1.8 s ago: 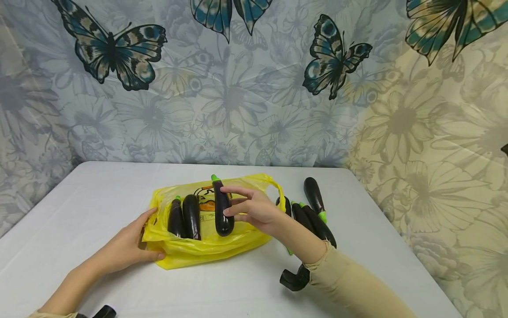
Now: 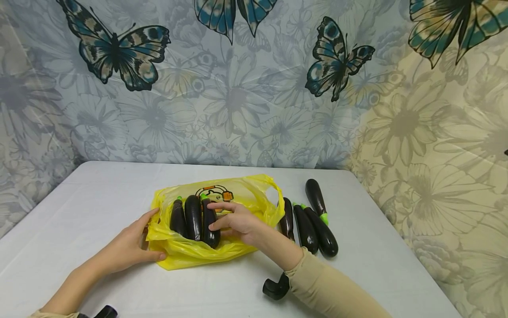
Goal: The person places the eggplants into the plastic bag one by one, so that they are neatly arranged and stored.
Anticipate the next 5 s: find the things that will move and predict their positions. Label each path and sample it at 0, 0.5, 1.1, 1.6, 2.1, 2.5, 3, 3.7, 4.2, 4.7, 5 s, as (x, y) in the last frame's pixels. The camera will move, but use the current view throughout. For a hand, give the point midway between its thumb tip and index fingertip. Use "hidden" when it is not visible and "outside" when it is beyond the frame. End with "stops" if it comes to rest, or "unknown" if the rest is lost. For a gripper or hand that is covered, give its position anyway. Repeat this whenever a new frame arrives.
right hand: (214, 217) (214, 219) (215, 218) (215, 218) (217, 217) (220, 215) (245, 215) (316, 191) (328, 183) (325, 186) (325, 187)

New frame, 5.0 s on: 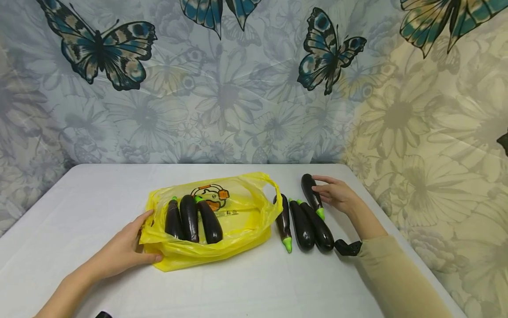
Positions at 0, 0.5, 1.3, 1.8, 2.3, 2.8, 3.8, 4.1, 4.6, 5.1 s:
dark purple eggplant: (312, 194) (312, 195) (312, 195) (312, 196) (311, 197) (315, 196) (309, 188) (302, 188) (297, 188) (285, 189)
right hand: (320, 182) (318, 186) (319, 186) (318, 190) (316, 191) (320, 187) (316, 179) (312, 179) (305, 178) (294, 179)

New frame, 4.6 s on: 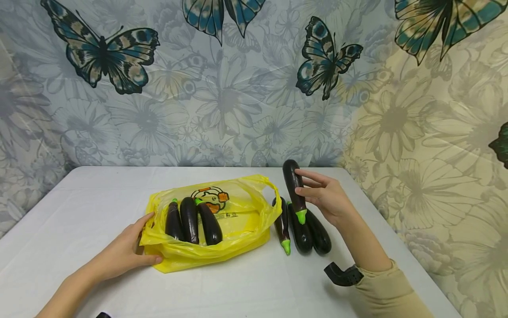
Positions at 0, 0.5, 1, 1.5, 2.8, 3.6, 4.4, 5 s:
dark purple eggplant: (295, 189) (284, 190) (268, 196) (246, 204) (219, 215) stops
right hand: (303, 180) (292, 181) (275, 186) (253, 194) (223, 207) (225, 210) stops

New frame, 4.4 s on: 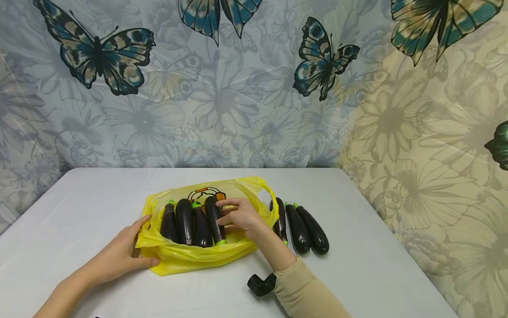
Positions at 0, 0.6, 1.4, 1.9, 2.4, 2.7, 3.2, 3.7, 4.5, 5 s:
right hand: (223, 215) (223, 215) (221, 211) (220, 206) (215, 206) (221, 207) (302, 210) (324, 214) (322, 219) (320, 221)

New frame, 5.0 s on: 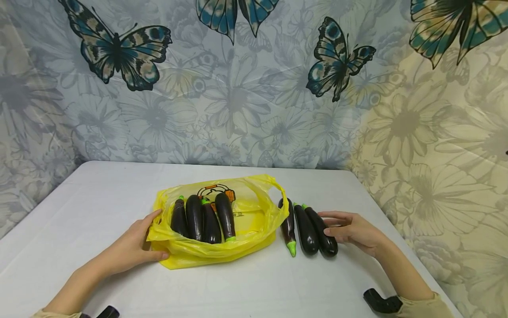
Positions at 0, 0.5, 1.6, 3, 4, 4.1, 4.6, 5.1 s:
dark purple eggplant: (321, 231) (322, 231) (323, 232) (324, 231) (326, 229) (326, 227) (326, 221) (326, 213)
right hand: (330, 223) (329, 226) (330, 228) (330, 226) (332, 225) (332, 223) (334, 217) (335, 209)

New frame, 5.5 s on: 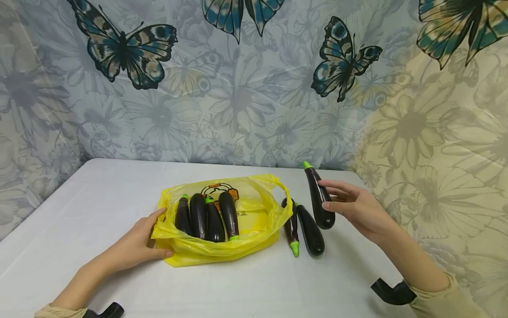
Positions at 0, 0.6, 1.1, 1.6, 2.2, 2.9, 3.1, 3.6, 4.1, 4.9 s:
dark purple eggplant: (320, 196) (278, 208) (257, 211) (246, 214) (243, 216) stops
right hand: (328, 194) (287, 207) (263, 208) (250, 208) (248, 214) (248, 218) (252, 214) (281, 209) (318, 200) (317, 216)

